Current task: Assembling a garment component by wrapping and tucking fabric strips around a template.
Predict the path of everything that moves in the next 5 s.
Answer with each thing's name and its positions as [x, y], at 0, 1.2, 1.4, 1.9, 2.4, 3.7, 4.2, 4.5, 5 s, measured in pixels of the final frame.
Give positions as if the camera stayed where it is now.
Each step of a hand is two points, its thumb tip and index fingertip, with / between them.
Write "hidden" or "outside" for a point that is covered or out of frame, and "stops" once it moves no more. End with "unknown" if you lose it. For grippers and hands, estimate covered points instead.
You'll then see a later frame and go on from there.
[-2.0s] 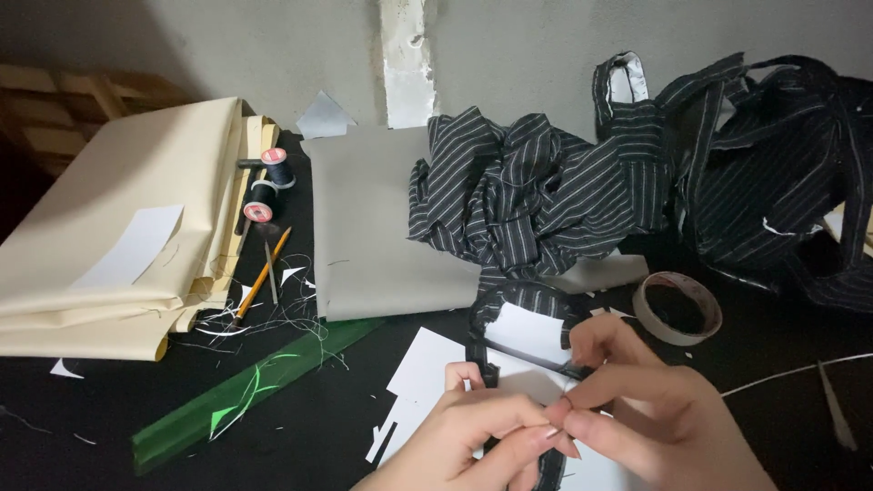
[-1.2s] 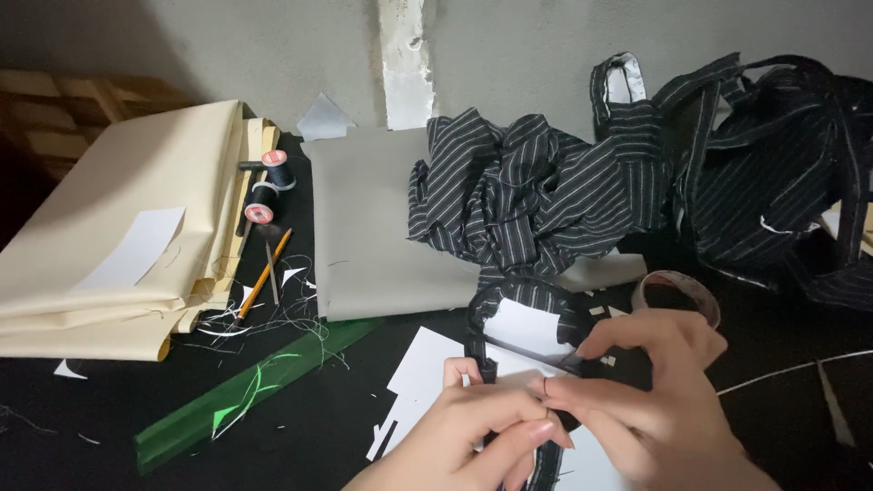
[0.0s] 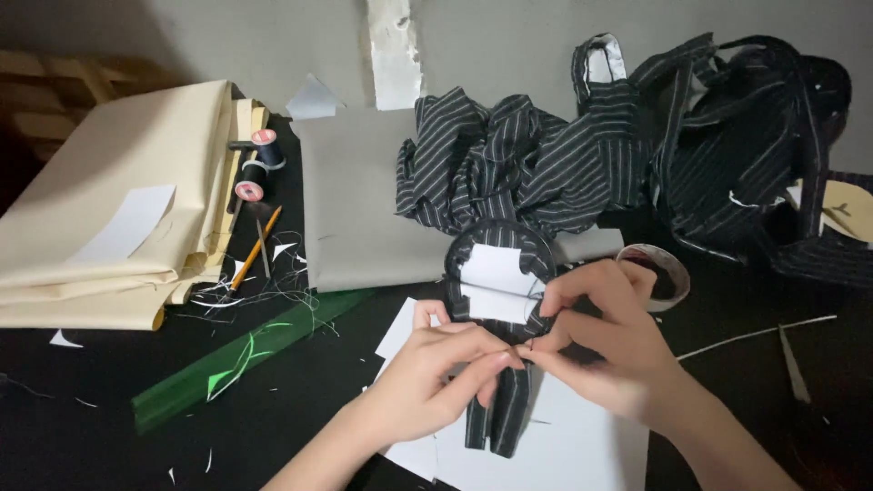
pinstriped fabric piece with white template and straps: [499, 311] [499, 311] [499, 311] [499, 311] [499, 311] [499, 311] [499, 311] [499, 311] [516, 340]
sewing needle with black thread: [529, 352] [529, 375] [531, 378] [546, 373] [555, 360] [566, 406] [618, 325] [604, 305] [598, 358]
left hand: [505, 360]/[518, 370] [507, 366]/[522, 384] [505, 365]/[521, 382] [508, 370]/[524, 392] [501, 363]/[517, 387] [371, 319]/[403, 344] unknown
right hand: [521, 342]/[549, 358] [534, 374]/[579, 379] [539, 377]/[584, 382] [562, 375]/[601, 382] [582, 362]/[604, 359] [617, 421]/[587, 429] [644, 320]/[623, 314] [673, 299]/[619, 283] [773, 234]/[746, 235]

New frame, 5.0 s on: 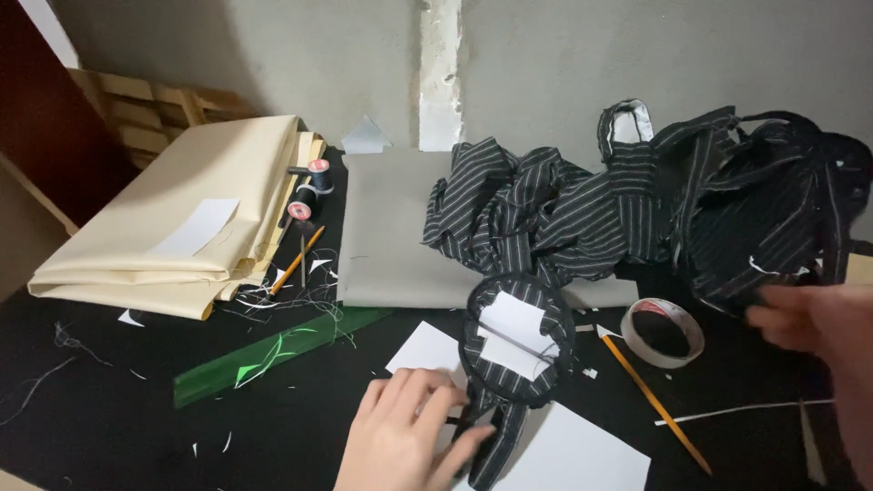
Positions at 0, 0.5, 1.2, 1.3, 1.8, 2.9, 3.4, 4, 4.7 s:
pinstriped fabric piece with white template and straps: [513, 366] [533, 352] [603, 365] [598, 374] [583, 372] [574, 368] [581, 369] [573, 371] [572, 373]
sewing needle with black thread: [585, 391] [577, 439] hidden hidden hidden hidden hidden hidden hidden
left hand: [488, 423]/[459, 405] [510, 366]/[481, 377] [550, 309]/[547, 321] [561, 308]/[570, 309] [556, 314]/[566, 314] [521, 307]/[514, 303] [555, 335]/[562, 314] [550, 331]/[547, 313] [560, 337]/[550, 320]
right hand: [784, 299]/[759, 298] [553, 389]/[540, 397] [637, 337]/[628, 353] [627, 340]/[621, 361] [614, 344]/[610, 360] [606, 345]/[600, 356] [610, 348]/[604, 353] [605, 353]/[606, 365] [604, 356]/[599, 361]

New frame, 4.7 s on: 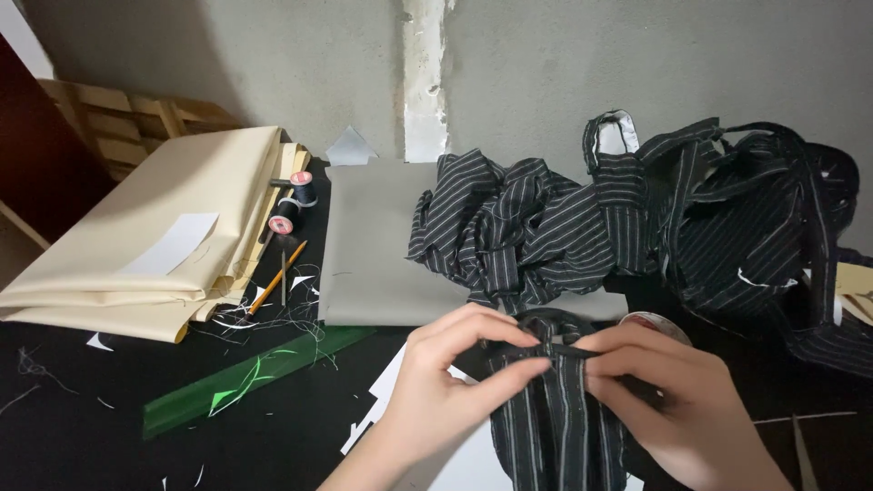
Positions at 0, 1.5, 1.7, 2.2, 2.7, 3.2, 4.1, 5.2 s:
left hand: [543, 365]/[533, 347] [509, 330]/[513, 318] [520, 364]/[531, 349] [527, 379]/[529, 344] [530, 380]/[530, 361] [522, 344]/[524, 345] [533, 360]/[534, 339] [522, 372]/[530, 359]
right hand: [591, 380]/[586, 385] [585, 378]/[587, 398] [584, 377]/[587, 398] [578, 379]/[585, 405] [585, 377]/[586, 394] [586, 378]/[586, 399] [598, 376]/[588, 376] [583, 393]/[573, 397]

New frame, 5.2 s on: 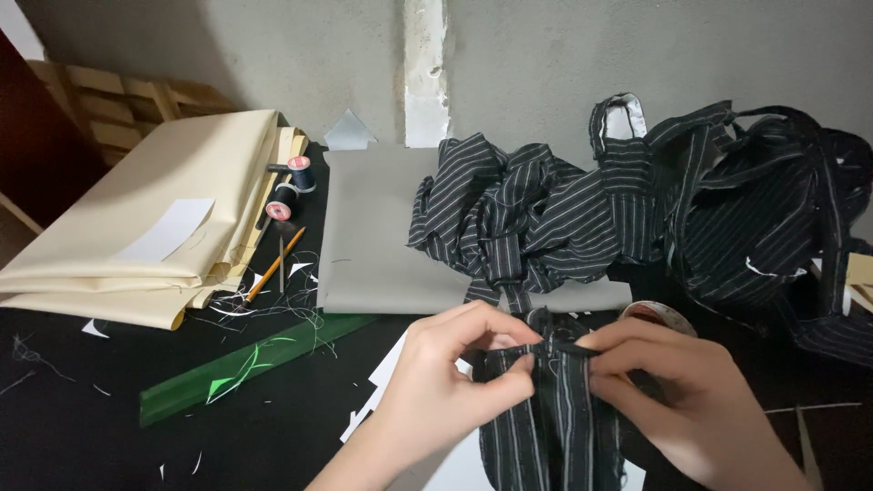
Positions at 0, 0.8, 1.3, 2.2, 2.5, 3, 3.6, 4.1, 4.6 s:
pinstriped fabric piece with white template and straps: [551, 406] [553, 409] [555, 417] [561, 418] [548, 391] [562, 416] [566, 404] [577, 411] [580, 432]
sewing needle with black thread: hidden [571, 355] [565, 357] hidden hidden hidden [608, 340] [640, 362] [614, 373]
left hand: [528, 362]/[536, 349] [537, 361]/[551, 340] [558, 376]/[552, 353] [568, 376]/[565, 350] [566, 371]/[563, 344] [566, 365]/[565, 336] [553, 355]/[551, 321] [576, 383]/[581, 374] [580, 393]/[577, 386]
right hand: [589, 384]/[579, 388] [581, 377]/[578, 374] [587, 372]/[584, 366] [592, 360]/[600, 373] [595, 357]/[599, 377] [598, 360]/[603, 368] [631, 349]/[611, 338] [677, 367]/[652, 351] [645, 389]/[618, 384]

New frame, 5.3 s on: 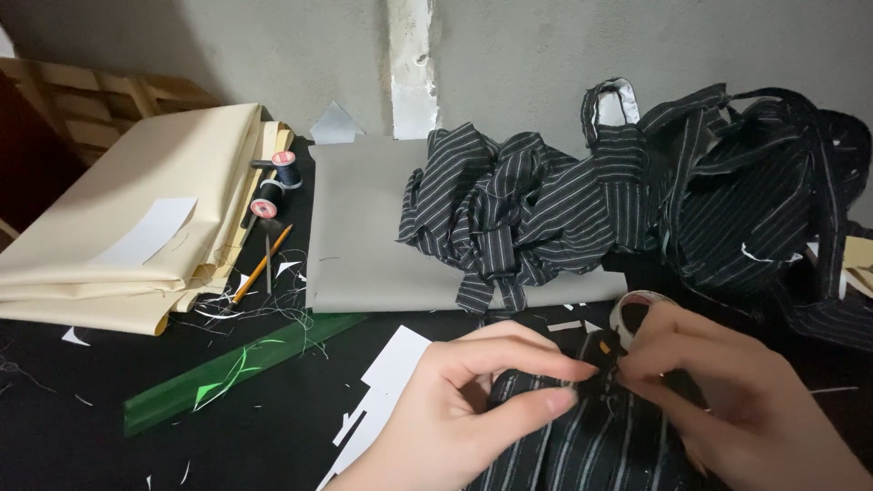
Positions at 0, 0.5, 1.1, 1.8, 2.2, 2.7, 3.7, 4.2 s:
pinstriped fabric piece with white template and straps: [580, 436] [584, 433] [580, 430] [596, 429] [593, 427] [549, 432] [534, 461] [533, 463]
sewing needle with black thread: [614, 371] [616, 378] [614, 376] [622, 383] hidden hidden [547, 433] [537, 433]
left hand: [570, 392]/[587, 370] [571, 393]/[586, 369] [566, 391]/[572, 363] [577, 399]/[588, 381] [571, 394]/[583, 371] [535, 411]/[551, 392] [525, 434]/[538, 420] [527, 432]/[540, 420]
right hand: [628, 387]/[613, 395] [629, 385]/[623, 406] [624, 391]/[618, 407] [623, 395]/[614, 406] [601, 408]/[581, 403] [582, 454]/[547, 398] [561, 432]/[544, 426] [537, 433]/[577, 460]

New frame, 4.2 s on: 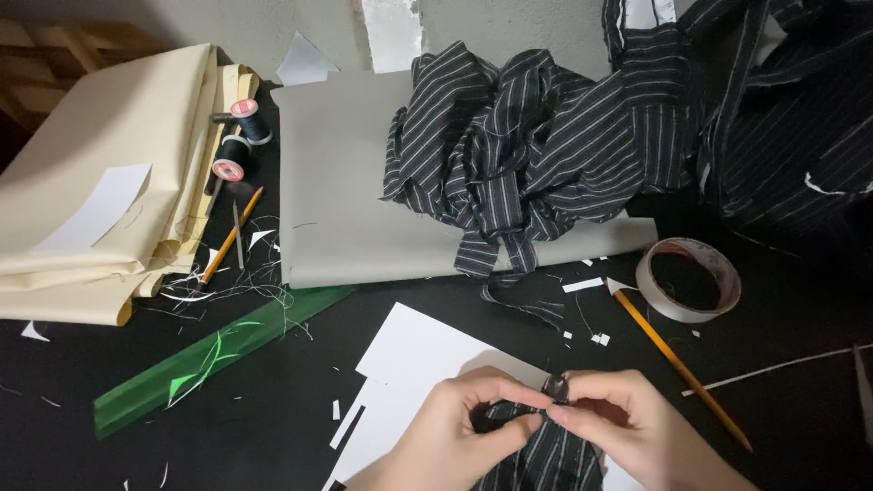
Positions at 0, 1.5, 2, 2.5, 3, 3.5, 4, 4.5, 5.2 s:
pinstriped fabric piece with white template and straps: [546, 447] [535, 446] [523, 456] [529, 453] [533, 464] [527, 461] [524, 460] [521, 459] [538, 437]
left hand: [537, 417]/[554, 401] [535, 409]/[547, 395] [536, 410]/[546, 392] [530, 404]/[543, 383] [533, 413]/[547, 391] [527, 415]/[531, 372] [528, 409]/[536, 375] [519, 397]/[527, 364] [526, 431]/[544, 421]
right hand: [550, 408]/[597, 438] [557, 411]/[556, 392] [551, 409]/[548, 409] [739, 386]/[660, 421] [851, 434]/[801, 406] [573, 429]/[560, 434] [573, 429]/[563, 443] [563, 423]/[560, 440] [558, 418]/[556, 437]

